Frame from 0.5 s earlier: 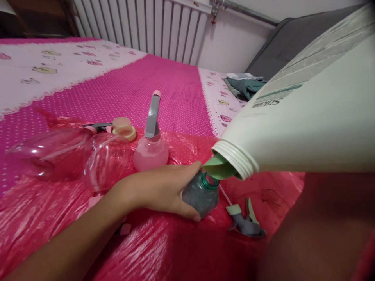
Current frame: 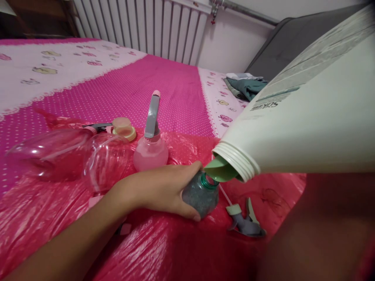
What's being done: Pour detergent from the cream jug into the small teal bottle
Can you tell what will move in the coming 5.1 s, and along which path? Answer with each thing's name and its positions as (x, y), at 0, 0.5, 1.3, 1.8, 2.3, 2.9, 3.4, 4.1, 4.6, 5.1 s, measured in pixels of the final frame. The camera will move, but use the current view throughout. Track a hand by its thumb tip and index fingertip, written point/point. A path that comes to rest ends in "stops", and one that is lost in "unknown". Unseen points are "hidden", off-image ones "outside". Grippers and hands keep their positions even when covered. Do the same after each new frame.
cream detergent jug with green spout: hidden (305, 119) (343, 109) (317, 124) (322, 115) (363, 96) (364, 90) (368, 89) outside outside
left hand: (199, 219)/(201, 190) (199, 219)/(206, 184) (201, 214)/(193, 182) (202, 212)/(208, 173) (202, 214)/(206, 173) (202, 214)/(200, 179) stops

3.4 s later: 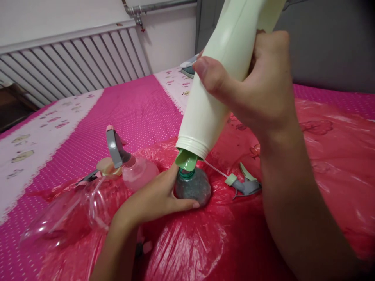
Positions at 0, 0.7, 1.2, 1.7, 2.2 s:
right hand: (193, 55)/(198, 64) (192, 52)/(194, 63) (192, 62)/(194, 59) (193, 64)/(192, 58) (194, 62)/(189, 58)

